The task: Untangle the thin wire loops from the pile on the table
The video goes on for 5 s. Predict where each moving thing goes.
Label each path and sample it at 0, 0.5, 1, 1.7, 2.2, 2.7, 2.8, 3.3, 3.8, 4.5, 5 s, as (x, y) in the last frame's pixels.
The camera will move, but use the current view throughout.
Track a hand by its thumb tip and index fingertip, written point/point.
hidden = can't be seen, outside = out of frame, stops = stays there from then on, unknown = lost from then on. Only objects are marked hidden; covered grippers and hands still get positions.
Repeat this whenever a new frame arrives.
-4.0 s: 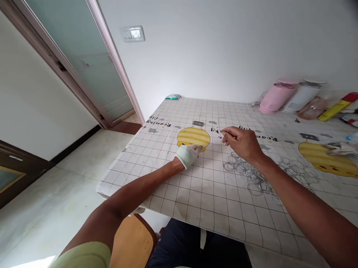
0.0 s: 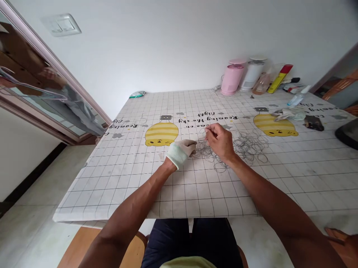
thin wire loop: (201, 138) (197, 140) (197, 140) (192, 140) (192, 141) (195, 139) (194, 141) (194, 141) (194, 139) (198, 138) (199, 138)
left hand: (195, 145)/(198, 144) (196, 141)/(196, 143) (194, 138)/(196, 140) (188, 144)/(190, 142) (190, 136)/(191, 136) (190, 139)/(189, 140) (192, 141)/(191, 142) (192, 141)/(192, 143) (189, 140)/(190, 141) (191, 146)/(196, 137) (194, 148)/(198, 137)
right hand: (206, 130)/(206, 131) (206, 130)/(199, 133) (199, 138)/(198, 143) (200, 140)/(195, 141) (196, 143)/(191, 144) (198, 139)/(195, 135) (197, 140)/(194, 132) (195, 140)/(196, 140) (197, 138)/(196, 139) (201, 136)/(200, 139) (202, 137)/(200, 142)

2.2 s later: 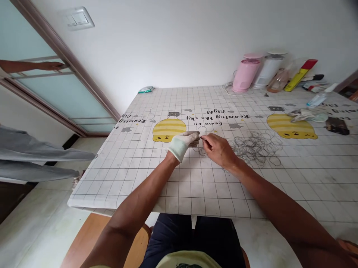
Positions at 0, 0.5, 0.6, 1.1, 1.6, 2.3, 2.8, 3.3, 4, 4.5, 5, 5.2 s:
thin wire loop: (200, 138) (203, 137) (202, 139) (202, 139) (202, 136) (207, 136) (207, 136) (208, 133) (208, 136) (203, 137) stops
left hand: (199, 134)/(199, 134) (198, 136)/(197, 138) (200, 139)/(199, 140) (200, 139)/(200, 140) (198, 137)/(198, 139) (199, 144)/(204, 135) (202, 145)/(206, 135) (199, 141)/(201, 132) (201, 143)/(203, 133) (204, 140)/(208, 145) (198, 137)/(202, 131) (202, 136)/(202, 138)
right hand: (204, 141)/(199, 142) (206, 137)/(204, 132) (206, 138)/(203, 129) (204, 138)/(204, 138) (206, 135)/(205, 137) (210, 134)/(209, 137) (211, 135)/(208, 140) (216, 132)/(212, 124) (214, 133)/(211, 123) (203, 136)/(200, 135) (210, 131)/(208, 132) (206, 134)/(204, 135)

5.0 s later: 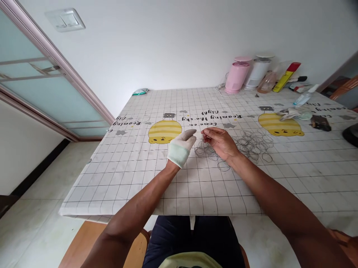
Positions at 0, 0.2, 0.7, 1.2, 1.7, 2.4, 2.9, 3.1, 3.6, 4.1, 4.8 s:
thin wire loop: (199, 136) (199, 138) (195, 139) (192, 143) (193, 144) (195, 141) (201, 141) (200, 141) (199, 139) (194, 137) (186, 145)
left hand: (194, 138)/(197, 132) (197, 136)/(198, 139) (195, 136)/(195, 142) (189, 140)/(190, 145) (190, 143)/(188, 147) (191, 136)/(189, 143) (203, 145)/(204, 148) (200, 144)/(202, 146) (194, 139)/(196, 139) (186, 130)/(189, 131) (185, 129)/(187, 130)
right hand: (205, 131)/(203, 132) (201, 134)/(200, 136) (196, 141)/(195, 140) (199, 146)/(196, 150) (200, 146)/(196, 152) (199, 143)/(200, 148) (203, 138)/(198, 138) (204, 138)/(198, 138) (205, 136)/(200, 137) (203, 136)/(200, 137) (193, 146)/(191, 146)

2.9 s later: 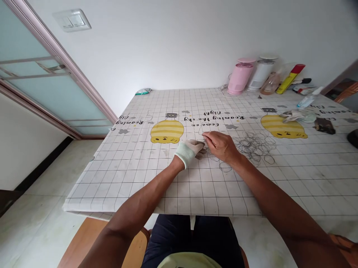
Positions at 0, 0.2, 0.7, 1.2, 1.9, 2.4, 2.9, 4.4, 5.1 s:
thin wire loop: (204, 141) (203, 141) (202, 139) (197, 138) (185, 146) (189, 143) (202, 141) (207, 137) (204, 135)
left hand: (206, 145)/(206, 148) (202, 144)/(204, 146) (196, 139)/(198, 139) (189, 130)/(191, 131) (188, 129)/(190, 130) (188, 126)/(190, 130) (201, 140)/(200, 145) (202, 140)/(202, 143) (196, 136)/(196, 140)
right hand: (206, 139)/(200, 138) (206, 138)/(200, 139) (208, 137)/(202, 137) (206, 136)/(202, 138) (195, 146)/(193, 145) (196, 141)/(197, 142) (202, 135)/(202, 138) (210, 132)/(206, 134) (212, 128)/(208, 135)

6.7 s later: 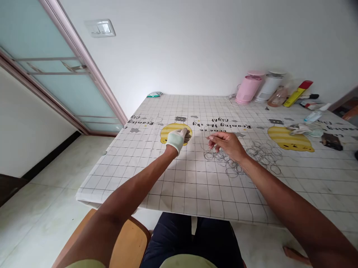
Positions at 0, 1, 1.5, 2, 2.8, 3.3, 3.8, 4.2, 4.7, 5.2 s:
thin wire loop: (205, 138) (168, 117) (174, 117) (170, 118) stops
thin wire loop: hidden hidden hidden hidden (221, 139) (223, 135) (211, 140) (208, 143) (212, 137) (210, 138)
left hand: (188, 131)/(190, 135) (194, 149)/(194, 156) (194, 149)/(194, 155) (191, 145)/(192, 149) (191, 142)/(190, 146) (208, 132)/(208, 131) (200, 136)/(195, 136) (200, 137)/(204, 139) (201, 137)/(204, 133) (200, 139)/(202, 136)
right hand: (209, 137)/(207, 139) (166, 116)/(169, 116) (173, 116)/(175, 117) (232, 121)/(233, 124) (224, 138)/(224, 138) (227, 132)/(226, 133) (215, 140)/(216, 141) (213, 144)/(214, 144) (221, 138)/(217, 140) unknown

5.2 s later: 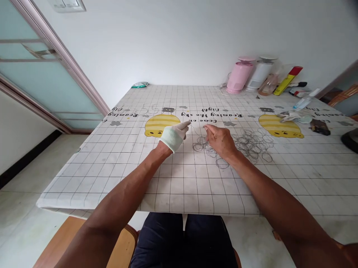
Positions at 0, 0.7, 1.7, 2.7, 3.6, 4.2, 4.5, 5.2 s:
thin wire loop: (198, 127) (198, 129) (196, 129) (199, 128) (205, 130) (201, 131) (202, 132) (204, 131)
left hand: (186, 128)/(190, 126) (188, 128)/(193, 127) (185, 123)/(189, 121) (195, 132)/(199, 128) (194, 133)/(198, 129) (194, 136)/(200, 131) (195, 136)/(201, 132) (200, 135)/(203, 134)

